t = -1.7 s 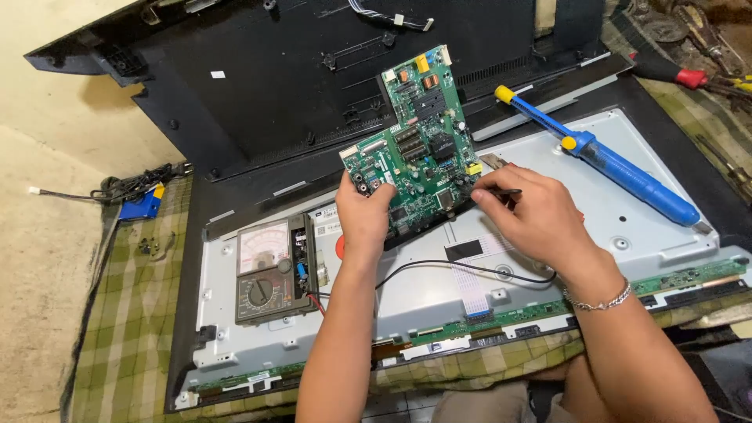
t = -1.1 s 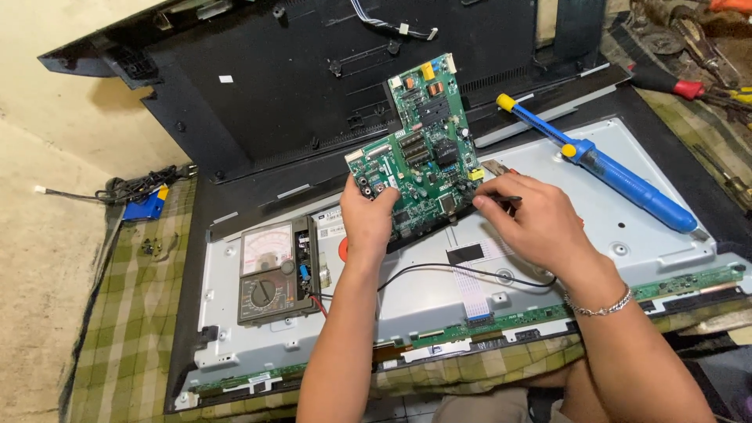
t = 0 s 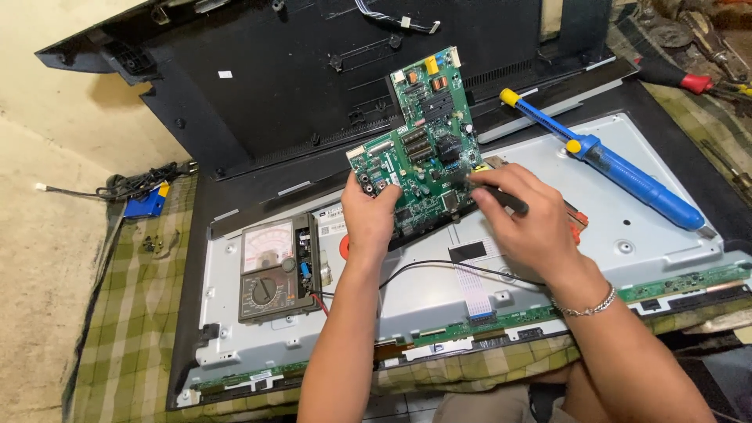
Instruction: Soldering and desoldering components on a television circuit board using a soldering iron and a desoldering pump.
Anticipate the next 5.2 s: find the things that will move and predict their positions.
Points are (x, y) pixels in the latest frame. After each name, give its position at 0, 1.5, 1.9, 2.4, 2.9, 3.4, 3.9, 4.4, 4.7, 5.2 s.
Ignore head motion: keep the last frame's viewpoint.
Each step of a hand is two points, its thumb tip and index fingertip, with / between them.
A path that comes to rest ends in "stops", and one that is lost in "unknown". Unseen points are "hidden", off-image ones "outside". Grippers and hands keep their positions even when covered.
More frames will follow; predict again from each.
small black brush: (496, 194) (558, 154) stops
black multimeter probe: hidden hidden hidden (516, 177) (498, 183) (469, 192) (472, 191) (475, 193) (476, 195) (462, 204)
right hand: (475, 190)/(467, 178) (512, 204)/(512, 196) (513, 218)/(508, 190) (516, 174)/(494, 168) (483, 182)/(479, 172) (453, 193)/(452, 182) (459, 190)/(455, 177) (459, 189)/(454, 183) (459, 192)/(457, 189) (444, 201)/(443, 190)

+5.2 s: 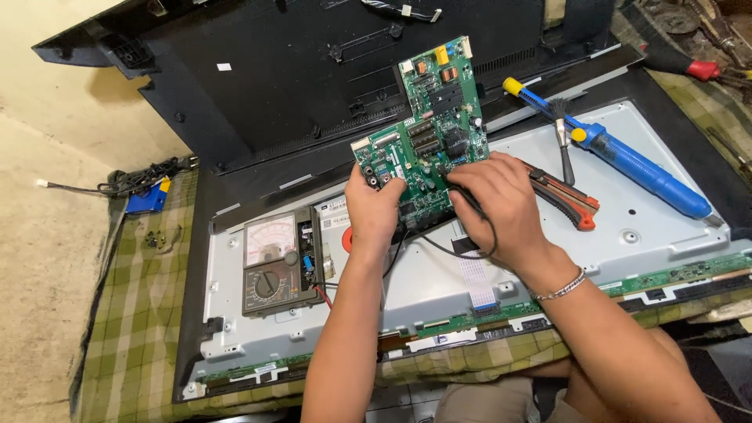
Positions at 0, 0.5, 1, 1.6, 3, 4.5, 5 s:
small black brush: (564, 146) (564, 146) (565, 134) (470, 177) (509, 165) (501, 173) (461, 230)
black multimeter probe: (465, 195) (490, 181) (523, 226) stops
left hand: (398, 190)/(390, 167) (398, 190)/(389, 166) (401, 179)/(383, 159) (399, 188)/(388, 163) (403, 195)/(393, 168) (399, 192)/(387, 168) (410, 175)/(386, 161)
right hand: (448, 192)/(446, 181) (479, 181)/(479, 179) (556, 163)/(554, 150) (494, 199)/(481, 186) (500, 159)/(491, 159) (492, 179)/(493, 168) (425, 230)/(407, 219)

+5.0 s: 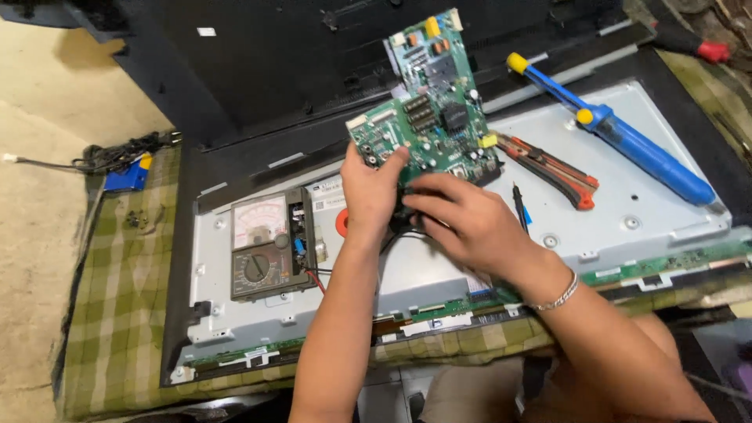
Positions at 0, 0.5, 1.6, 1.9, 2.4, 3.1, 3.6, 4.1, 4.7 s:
green TV circuit board: (429, 121) (427, 144) stops
small black brush: (462, 208) (425, 258) stops
left hand: (409, 153)/(383, 138) (405, 144)/(384, 130) (406, 141)/(379, 124) (398, 140)/(345, 133) (404, 138)/(346, 134) (403, 140)/(347, 133) (401, 140)/(341, 138) (404, 140)/(345, 137) (405, 146)/(388, 135)
right hand: (424, 212)/(406, 200) (679, 222)/(671, 216) (629, 298)/(628, 308) (618, 322)/(616, 329) (628, 331)/(627, 339) (645, 306)/(643, 317) (646, 312)/(644, 323) (675, 325)/(660, 303) (468, 303)/(436, 285)

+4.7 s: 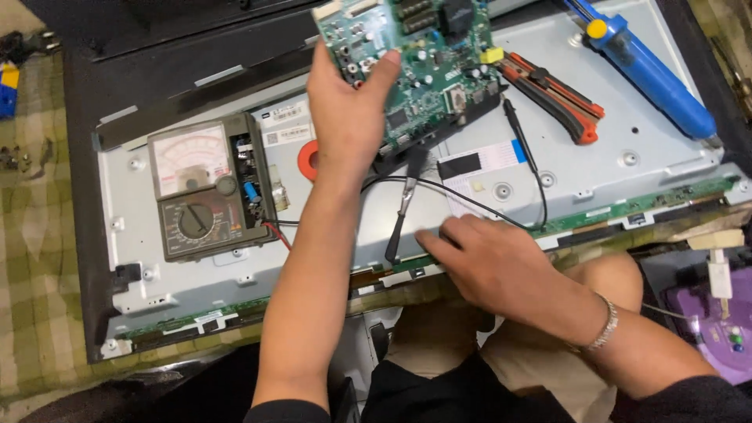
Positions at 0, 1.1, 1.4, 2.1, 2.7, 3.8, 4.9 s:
green TV circuit board: (417, 59) outside (496, 28) (492, 45) (472, 18) (485, 172) (517, 156)
black multimeter probe: (518, 133) (541, 137) (549, 156) (561, 144) outside (414, 301) (438, 301)
left hand: (393, 53)/(367, 37) outside (413, 24)/outside (418, 57)/(380, 16) (416, 47)/(380, 2) (449, 270)/(441, 159) (467, 191)/(437, 149)
right hand: (459, 255)/(425, 237) (558, 158)/(547, 151) (559, 150)/(556, 141) (546, 219)/(538, 174) outside/(452, 418) outside/(415, 378) (413, 418)/(417, 373)

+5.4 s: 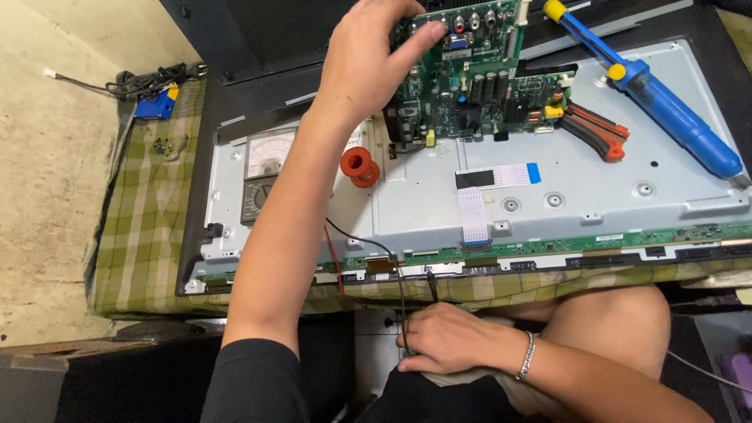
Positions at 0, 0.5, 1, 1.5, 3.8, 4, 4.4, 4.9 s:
green TV circuit board: (476, 82) (473, 142) (465, 172) (467, 186) (474, 149) stops
orange solder spool: (360, 167) (360, 167) (360, 167) hidden (314, 182) (333, 199) (337, 210) (341, 222)
left hand: (437, 27)/(422, 14) (448, 163)/(451, 151) (429, 180)/(440, 170) (392, 144)/(400, 151) (313, 184)/(304, 177) (312, 178)/(327, 182) (325, 194)/(341, 176) (340, 196)/(341, 191)
right hand: (398, 369)/(420, 348) (398, 369)/(416, 349) (455, 314)/(450, 315) (519, 277)/(523, 239) unknown

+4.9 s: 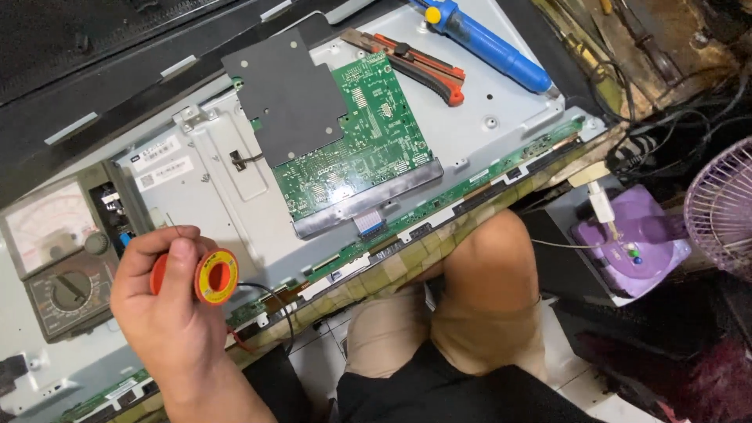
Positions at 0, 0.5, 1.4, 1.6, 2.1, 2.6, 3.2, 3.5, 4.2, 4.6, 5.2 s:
orange solder spool: (200, 276) (181, 300) (231, 237) (226, 235) (215, 231) hidden hidden hidden hidden hidden hidden
orange soldering iron: (676, 8) (650, 16) (502, 10) (418, 6) (338, 111) (478, 130) (448, 134) (429, 142) (420, 151) (416, 152) (416, 157)
left hand: (182, 243)/(182, 235) (163, 265)/(162, 260) (250, 206)/(254, 201) (304, 178)/(306, 181) (234, 185)/(238, 193) (252, 190)/(251, 198) (253, 172)/(248, 184) (251, 179)/(252, 191) (247, 180)/(246, 191) (255, 180)/(255, 188) (256, 179)/(254, 189)
right hand: (643, 30)/(659, 14) (646, 79)/(628, 35) outside (394, 118)/(406, 68) (351, 169)/(349, 150) (517, 131)/(497, 116) (490, 121)/(471, 120) (465, 126)/(453, 123) (451, 138)/(442, 131) (448, 139)/(439, 134) (446, 147)/(438, 139)

